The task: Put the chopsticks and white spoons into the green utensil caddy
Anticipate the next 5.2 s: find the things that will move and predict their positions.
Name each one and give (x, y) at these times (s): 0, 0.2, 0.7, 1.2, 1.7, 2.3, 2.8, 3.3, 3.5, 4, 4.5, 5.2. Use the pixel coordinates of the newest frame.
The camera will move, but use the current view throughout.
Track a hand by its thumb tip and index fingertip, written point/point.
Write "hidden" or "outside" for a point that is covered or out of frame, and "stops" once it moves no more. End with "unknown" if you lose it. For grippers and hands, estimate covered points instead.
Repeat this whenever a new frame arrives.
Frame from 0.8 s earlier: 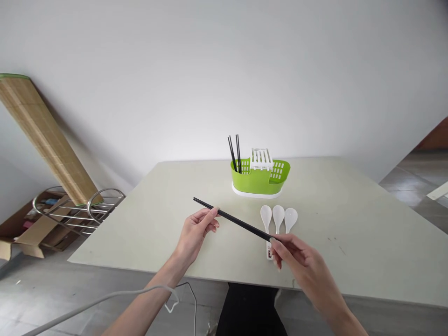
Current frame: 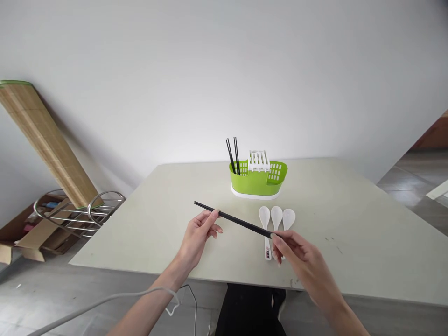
black chopsticks: (234, 219) (235, 219) (235, 213) (227, 202) (209, 148) (226, 158) stops
white plastic spoon: (288, 225) (288, 225) (288, 225) (288, 225) (288, 225) (288, 225) (288, 225) (288, 225) (288, 225) (290, 232) (253, 155) (231, 162)
left hand: (220, 210)/(218, 221) (221, 210)/(220, 219) (224, 204)/(222, 213) (217, 190)/(216, 196) (207, 139)/(203, 145) (233, 155)/(226, 159) (233, 157)/(227, 162) (211, 194)/(209, 203) (200, 204)/(199, 211) (191, 215)/(192, 222) (191, 217)/(193, 227) (192, 218)/(193, 228)
right hand: (274, 237)/(271, 243) (275, 236)/(272, 243) (279, 234)/(274, 241) (287, 234)/(279, 230) (329, 226)/(326, 226) (326, 230)/(323, 230) (325, 230)/(322, 231) (315, 225)/(312, 224) (301, 219)/(300, 215) (291, 211)/(296, 219) (262, 137)/(265, 137) (230, 156)/(232, 159)

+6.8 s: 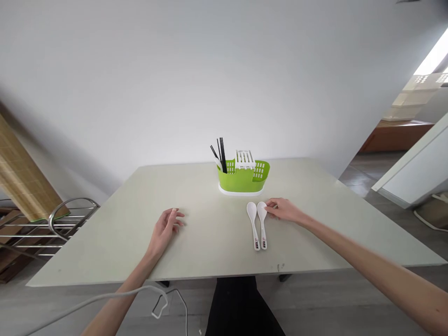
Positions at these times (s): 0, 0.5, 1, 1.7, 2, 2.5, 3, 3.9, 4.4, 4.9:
white plastic spoon: (262, 224) (263, 224) (240, 157) (218, 168) stops
white plastic spoon: (253, 224) (253, 224) (253, 224) (253, 224) (253, 224) (253, 224) (253, 224) (252, 225) (241, 164) (229, 162)
left hand: (175, 211)/(180, 211) (172, 211)/(179, 215) (177, 214)/(182, 221) (181, 218)/(183, 226) (182, 217)/(183, 226) (184, 213)/(186, 217) (190, 198)/(193, 187) (183, 214)/(184, 224) (183, 217)/(185, 224) (184, 218)/(185, 225)
right hand: (265, 208)/(264, 210) (261, 207)/(264, 212) (248, 140)/(251, 144) (221, 166)/(221, 167) (219, 170)/(220, 169) (232, 191)/(226, 190) (252, 203)/(238, 191) (248, 208)/(252, 213) (243, 149)/(243, 147) (229, 151)/(229, 153)

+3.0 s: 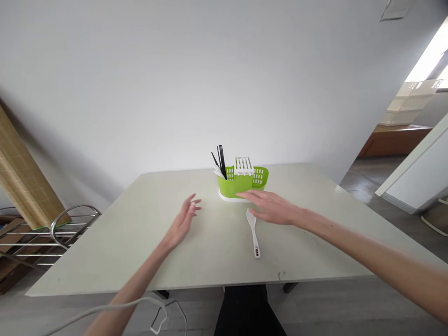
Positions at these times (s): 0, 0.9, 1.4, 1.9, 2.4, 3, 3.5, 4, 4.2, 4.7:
white plastic spoon: (253, 231) (253, 232) (239, 171) (228, 169) (226, 178) (276, 168) stops
green utensil caddy: (242, 183) (242, 183) (242, 183) (242, 183) (242, 183) (242, 184) (258, 179) (282, 174) stops
left hand: (191, 204)/(194, 194) (184, 221)/(185, 231) (184, 223)/(186, 230) (184, 225)/(186, 232) (185, 224)/(187, 231) (183, 221)/(183, 224) (184, 221)/(183, 225) (186, 221)/(184, 225) (185, 222)/(184, 226) (187, 241)/(183, 227)
right hand: (252, 209)/(238, 198) (248, 214)/(253, 219) (241, 156)/(242, 154) (229, 158)/(229, 159) (228, 176)/(227, 181) (237, 182)/(234, 165) (256, 175)/(253, 162) (284, 172)/(282, 155) (290, 177)/(290, 156) (292, 227)/(293, 215)

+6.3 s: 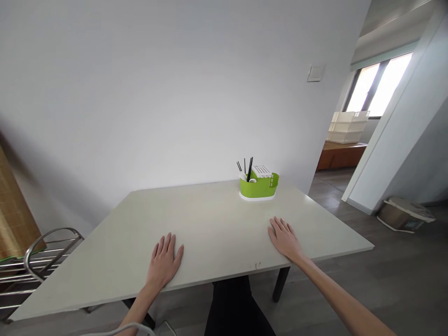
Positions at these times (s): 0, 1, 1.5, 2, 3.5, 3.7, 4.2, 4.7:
black chopsticks: (246, 172) (246, 172) (246, 172) (246, 172) (246, 172) (246, 172) (246, 172) (213, 181)
green utensil caddy: (258, 186) (258, 186) (258, 186) (258, 186) (237, 194) (230, 198) stops
left hand: (182, 249)/(174, 236) (181, 250)/(175, 237) (180, 250)/(174, 237) (180, 252)/(175, 238) (181, 252)/(178, 237) (181, 235)/(178, 231) (198, 169)/(196, 177) (221, 169)/(218, 174)
right hand: (270, 230)/(271, 221) (271, 230)/(271, 221) (270, 230)/(270, 221) (273, 217)/(275, 202) (248, 212)/(247, 197) (241, 216)/(239, 200) (252, 216)/(249, 200) (259, 221)/(254, 214)

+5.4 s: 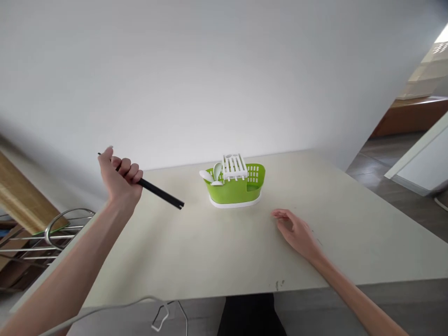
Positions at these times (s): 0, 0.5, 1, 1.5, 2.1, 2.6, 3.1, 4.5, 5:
black chopsticks: (143, 183) (136, 224) (139, 231) (138, 239) (137, 237) (135, 237) (130, 242) stops
white plastic spoon: (217, 184) (217, 184) (217, 184) (217, 184) (217, 184) (217, 184) (217, 184) (134, 223) (145, 239)
left hand: (117, 151)/(112, 169) (157, 200)/(143, 217) (157, 222)/(157, 218) (158, 228)/(155, 216) (146, 231)/(149, 222) (143, 231)/(141, 225) (146, 233)/(140, 221) (140, 196)/(145, 202) (158, 217)/(161, 221)

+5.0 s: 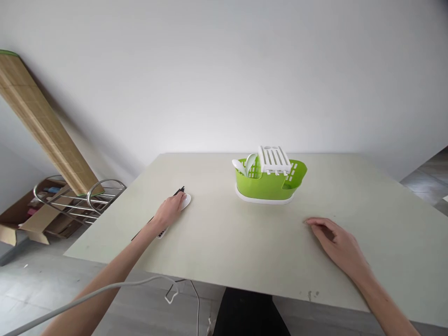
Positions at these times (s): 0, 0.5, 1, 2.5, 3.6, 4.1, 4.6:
white plastic spoon: (240, 168) (240, 168) (240, 168) (246, 155) (173, 219) (177, 213) (179, 215)
white plastic spoon: (176, 214) (176, 211) (176, 208) (183, 191) stops
left hand: (184, 196)/(186, 201) (184, 193)/(185, 199) (184, 192)/(182, 198) (249, 140)/(242, 149) (200, 197)/(189, 201) (195, 199)/(189, 203) (185, 186)/(180, 192)

